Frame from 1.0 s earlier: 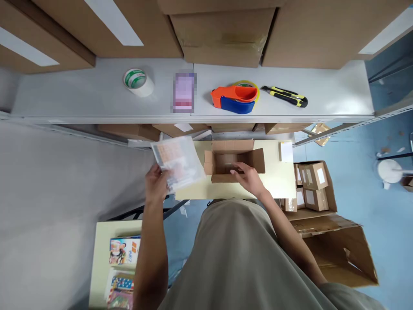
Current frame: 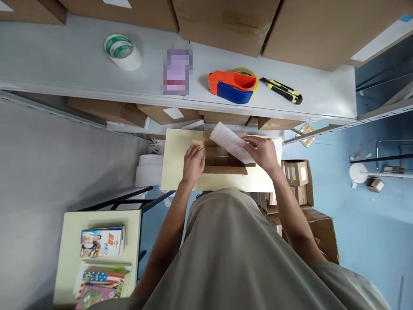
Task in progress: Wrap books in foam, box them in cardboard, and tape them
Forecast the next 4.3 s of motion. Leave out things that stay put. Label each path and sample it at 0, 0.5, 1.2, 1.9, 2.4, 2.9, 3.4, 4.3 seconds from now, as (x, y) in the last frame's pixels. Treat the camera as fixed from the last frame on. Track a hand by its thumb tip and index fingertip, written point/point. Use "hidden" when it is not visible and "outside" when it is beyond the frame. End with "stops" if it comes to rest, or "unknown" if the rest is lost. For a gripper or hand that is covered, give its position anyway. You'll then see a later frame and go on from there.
foam-wrapped book: (232, 144) (217, 159) (226, 149) (226, 149) (226, 149) hidden hidden hidden
small cardboard box with white label: (223, 158) (224, 155) (225, 152) (225, 148) (225, 149) (226, 154) (226, 152) (221, 168)
left hand: (204, 158)/(207, 147) (203, 159)/(205, 151) (212, 163)/(200, 144) (209, 152)/(203, 135) (210, 154)/(197, 134) (208, 154)/(210, 148) (205, 152)/(209, 153) (219, 104)/(223, 89)
right hand: (240, 144)/(239, 140) (225, 156)/(221, 155) (240, 168)/(252, 148) (240, 153)/(245, 149) (240, 156)/(246, 148) (245, 157)/(243, 146) (244, 156)/(240, 153) (230, 98)/(232, 83)

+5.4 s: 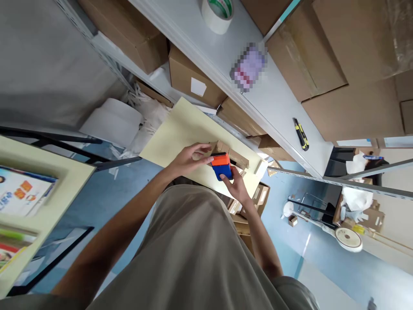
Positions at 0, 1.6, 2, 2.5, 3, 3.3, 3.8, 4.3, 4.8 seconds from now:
small cardboard box with white label: (226, 156) (221, 157) (222, 158) (218, 155) (218, 156) (218, 155) (217, 156) (219, 161) (227, 162)
orange and blue tape dispenser: (222, 166) (219, 176) (252, 180) (237, 161) (236, 160) (233, 159) (231, 160) (229, 161) (247, 164)
right hand: (220, 174)/(224, 171) (216, 179)/(224, 181) (244, 178)/(257, 187) (227, 155)/(245, 166) (227, 155)/(243, 164) (224, 153)/(240, 163) (221, 155)/(237, 164) (218, 156)/(235, 165) (240, 162)/(256, 171)

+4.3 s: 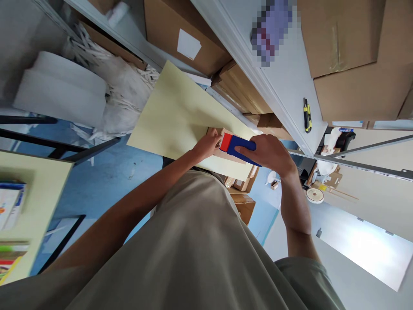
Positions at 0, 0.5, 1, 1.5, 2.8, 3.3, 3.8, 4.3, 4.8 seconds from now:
small cardboard box with white label: (223, 146) (230, 146) (232, 148) (229, 147) (215, 143) (215, 143) (215, 143) (226, 146) (233, 129)
orange and blue tape dispenser: (239, 148) (256, 150) (251, 153) (270, 157) (246, 157) (246, 156) (247, 157) (254, 153) (256, 150)
left hand: (218, 147)/(223, 139) (216, 148)/(221, 140) (219, 148)/(218, 142) (216, 147)/(214, 141) (210, 136)/(204, 131) (211, 136)/(205, 131) (212, 136)/(205, 130) (210, 137)/(203, 135) (208, 134)/(207, 134)
right hand: (233, 147)/(250, 155) (252, 150)/(265, 157) (248, 154)/(253, 154) (267, 159)/(268, 159) (248, 159)/(247, 159) (247, 159)/(246, 159) (243, 157)/(242, 157) (259, 151)/(247, 155) (260, 150)/(249, 154)

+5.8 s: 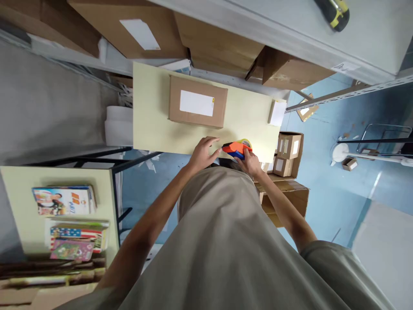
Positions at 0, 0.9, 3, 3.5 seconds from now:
small cardboard box with white label: (197, 102) (197, 102) (200, 105) (196, 115)
orange and blue tape dispenser: (237, 150) (253, 158) (247, 136) (228, 148)
left hand: (219, 149)/(221, 141) (240, 163)/(239, 163) (210, 115)/(210, 118) (198, 125)/(194, 126)
right hand: (234, 157)/(239, 151) (254, 170)/(251, 158) (244, 144)/(247, 137) (231, 154)/(226, 150)

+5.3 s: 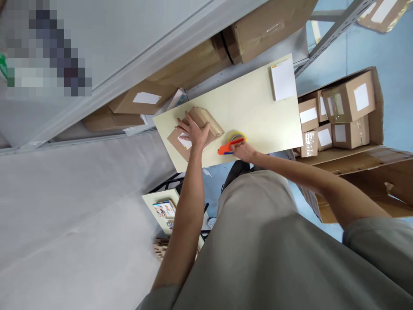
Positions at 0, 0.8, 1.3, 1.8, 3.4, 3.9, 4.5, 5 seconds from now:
small cardboard box with white label: (195, 134) (193, 138) (196, 138) (194, 138) (197, 138) (212, 131) (230, 136) (221, 114)
orange and blue tape dispenser: hidden (230, 143) (238, 117) (229, 105) (108, 7) stops
left hand: (209, 126)/(187, 113) (223, 144)/(223, 139) (218, 147)/(221, 138) (221, 145)/(222, 134) (183, 112)/(185, 113) unknown

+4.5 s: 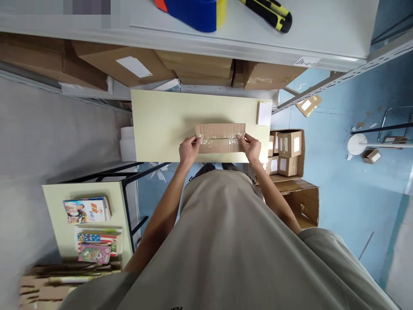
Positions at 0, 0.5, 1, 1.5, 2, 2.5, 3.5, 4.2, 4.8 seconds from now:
small cardboard box with white label: (220, 138) (218, 118) (215, 123) stops
white shipping label: (265, 113) (265, 113) (265, 113) (265, 113) (264, 112) (266, 110) (265, 110) (257, 121) (247, 135)
left hand: (201, 138)/(201, 142) (199, 133)/(199, 134) (187, 140)/(187, 130) (228, 123)/(231, 116) (248, 125)/(253, 120) (257, 119)/(258, 113) (252, 125)/(255, 113) (260, 131)/(260, 121) (235, 138)/(231, 141)
right hand: (239, 133)/(240, 135) (239, 133)/(239, 128) (250, 134)/(248, 126) (260, 125)/(258, 115) (268, 110)/(265, 113) (272, 100)/(271, 103) (268, 120)/(260, 121) (263, 150)/(260, 152) (256, 121)/(256, 121)

